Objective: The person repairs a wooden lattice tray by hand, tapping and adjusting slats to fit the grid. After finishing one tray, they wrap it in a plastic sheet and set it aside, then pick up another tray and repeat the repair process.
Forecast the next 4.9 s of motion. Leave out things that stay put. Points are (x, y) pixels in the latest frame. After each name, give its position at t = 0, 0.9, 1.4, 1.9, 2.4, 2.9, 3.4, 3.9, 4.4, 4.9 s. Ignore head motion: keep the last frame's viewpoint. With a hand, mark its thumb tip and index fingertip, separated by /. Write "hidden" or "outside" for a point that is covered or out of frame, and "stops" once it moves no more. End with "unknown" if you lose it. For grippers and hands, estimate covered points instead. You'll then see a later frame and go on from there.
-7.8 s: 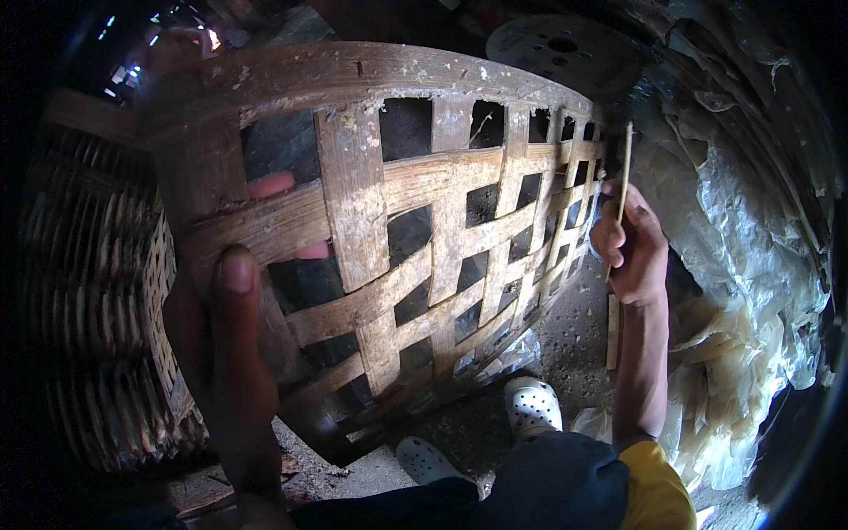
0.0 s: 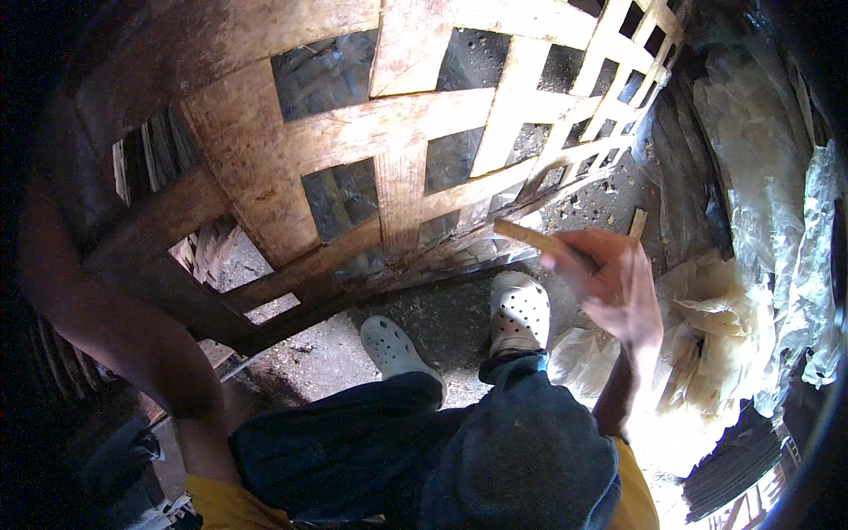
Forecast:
woven bamboo lattice tray: hidden (410, 110) (398, 124) (382, 101) (329, 81) outside outside (462, 2) outside outside
short flat bamboo stick: (537, 240) (581, 153) (361, 218) (424, 131) outside outside outside outside hidden hidden
right hand: (570, 247)/(578, 234) (570, 175)/(576, 128) (433, 272)/(388, 213) (483, 201)/(456, 142) outside unknown

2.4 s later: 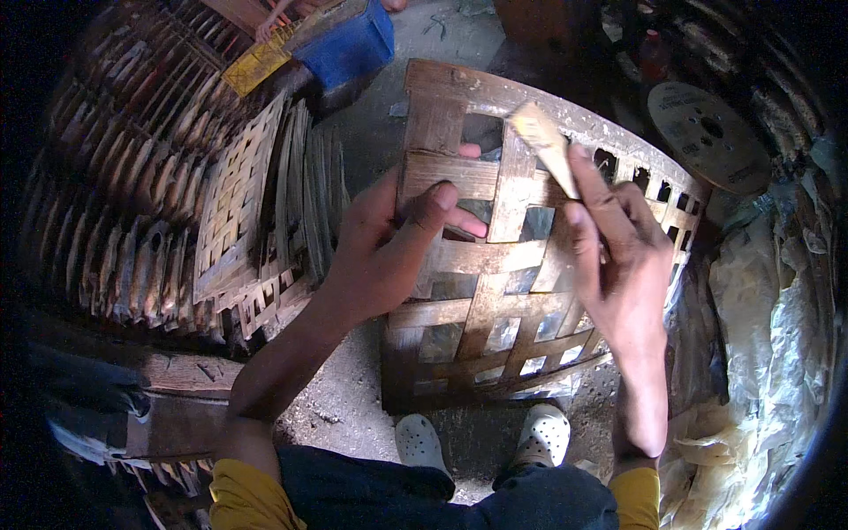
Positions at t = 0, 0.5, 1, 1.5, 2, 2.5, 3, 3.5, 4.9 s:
woven bamboo lattice tray: (537, 252) (585, 217) (613, 234) (600, 239) (599, 238) (604, 237) (595, 241) (592, 247) (591, 254)
short flat bamboo stick: (551, 152) (644, 160) (647, 166) (662, 200) (714, 180) (736, 138) (721, 265) (637, 173) (686, 196)
left hand: (450, 183)/(466, 152) (527, 123)/(543, 99) (520, 126)/(534, 108) (497, 160)/(502, 125) (521, 193)/(524, 153) (535, 184)/(536, 154) (511, 167)/(502, 148) (526, 186)/(516, 163) (519, 193)/(507, 162)
right hand: (581, 218)/(581, 161) (648, 223)/(660, 167) (652, 222)/(666, 175) (666, 254)/(678, 211) (655, 212)/(623, 174) (654, 149)/(641, 156) (693, 275)/(691, 266) (629, 218)/(644, 182) (681, 228)/(688, 196)

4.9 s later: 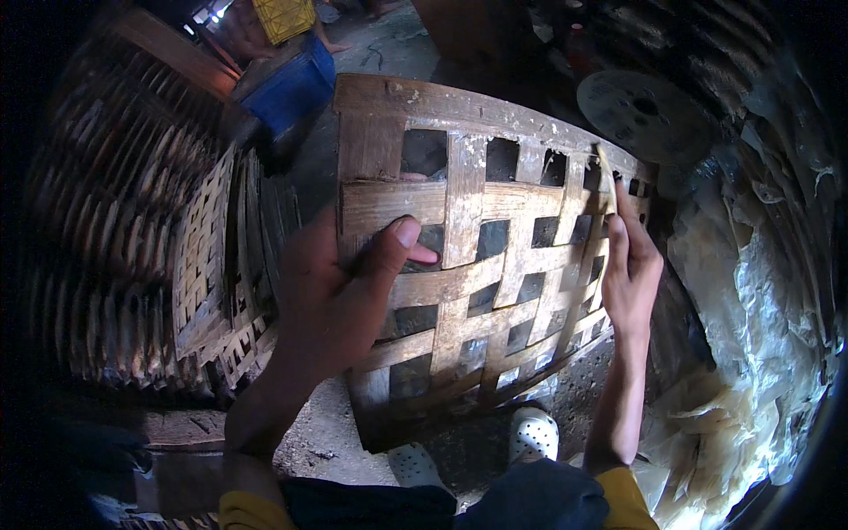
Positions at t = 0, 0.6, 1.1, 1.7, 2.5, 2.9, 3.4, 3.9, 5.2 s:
woven bamboo lattice tray: (497, 265) (504, 265) (490, 269) (500, 271) (484, 273) (483, 279) (478, 276) (468, 282) (466, 274)
short flat bamboo stick: (608, 183) (623, 210) (588, 212) (632, 208) (607, 198) (631, 230) (596, 200) (594, 208) (580, 269)
left hand: (414, 226)/(407, 197) (402, 219)/(396, 198) (386, 233)/(381, 207) (386, 234)/(361, 194) (363, 232)/(328, 179) (353, 239)/(340, 218) (345, 249)/(335, 231) (324, 252)/(313, 240) (339, 248)/(327, 233)
right hand: (608, 216)/(612, 182) (627, 244)/(629, 216) (605, 251)/(609, 218) (631, 234)/(634, 212) (615, 221)/(618, 200) (631, 250)/(637, 235) (603, 226)/(608, 202) (610, 231)/(617, 208) (598, 291)/(605, 267)

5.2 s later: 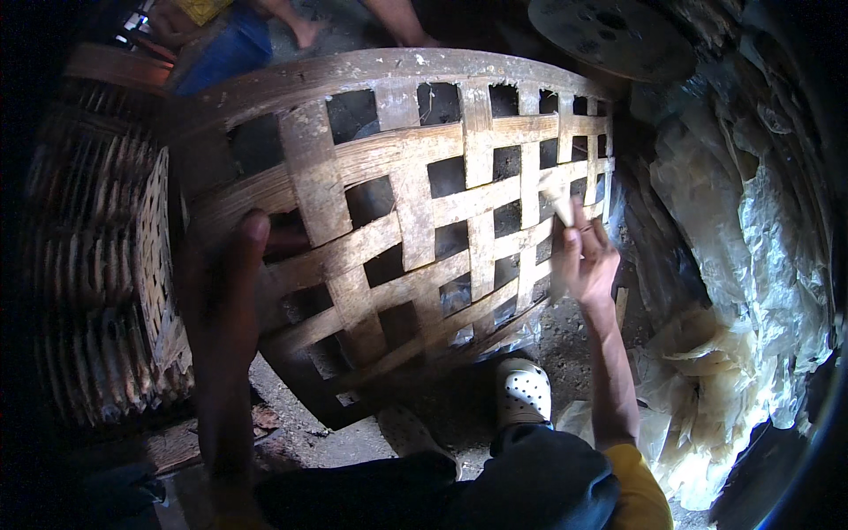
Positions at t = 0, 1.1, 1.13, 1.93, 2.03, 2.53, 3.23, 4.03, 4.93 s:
woven bamboo lattice tray: (417, 225) (407, 258) (405, 258) (248, 178) (225, 193) (226, 158) (222, 185) (366, 104) (389, 247)
short flat bamboo stick: (559, 203) (547, 250) (546, 249) (591, 250) (578, 246) (568, 94) (522, 142) (563, 63) (479, 156)
left hand: (256, 224)/(249, 208) (271, 216)/(258, 198) (270, 215)/(259, 197) (59, 230)/(80, 198) (48, 274)/(64, 241) (267, 247)/(250, 216) (132, 270)/(149, 237) (251, 229)/(269, 211) (351, 282)/(343, 284)
right hand: (582, 227)/(588, 199) (576, 300)/(573, 272) (576, 299)/(571, 269) (589, 271)/(587, 259) (574, 271)/(571, 260) (579, 105)/(543, 132) (505, 154)/(486, 154) (464, 150)/(474, 83) (473, 212)/(480, 194)

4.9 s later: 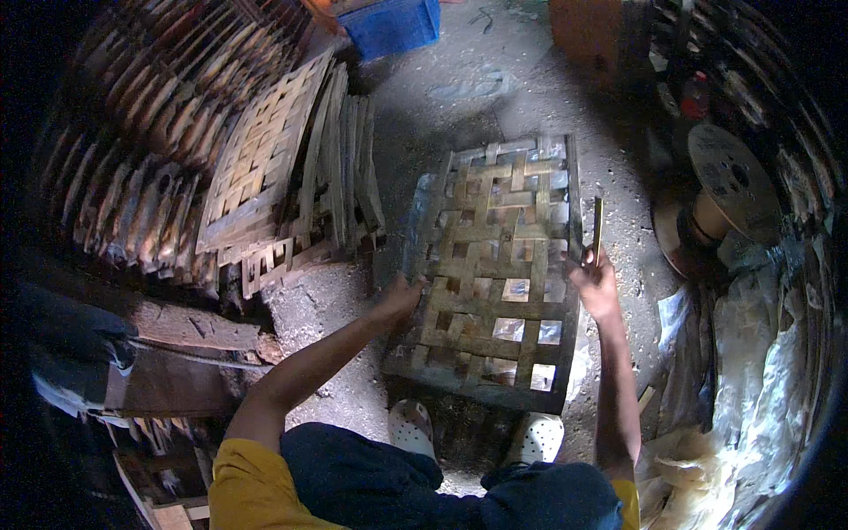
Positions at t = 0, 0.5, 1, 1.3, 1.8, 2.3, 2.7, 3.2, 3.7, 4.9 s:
woven bamboo lattice tray: (493, 265) (483, 270) (485, 285) (490, 281) (493, 274) stops
short flat bamboo stick: (598, 229) (565, 259) (539, 249) (561, 258) (647, 415) stops
translucent plastic sheet: hidden hidden (659, 463) (659, 463) (659, 463) (660, 454) (720, 418) (724, 376) (786, 365) (768, 338)
left hand: (425, 277)/(409, 274) (415, 307)/(397, 298) (388, 306)/(377, 296) (384, 300)/(377, 297) (381, 313)/(379, 299) (393, 287)/(385, 259) (561, 378)/(584, 281) (680, 332)/(682, 313) (695, 276)/(696, 256) (682, 387)/(725, 257)
right hand: (567, 271)/(580, 260) (555, 287)/(565, 257) (529, 279)/(556, 251) (553, 283)/(568, 270) (617, 437)/(630, 428) (651, 449)/(654, 449) (719, 379)/(726, 376) unknown

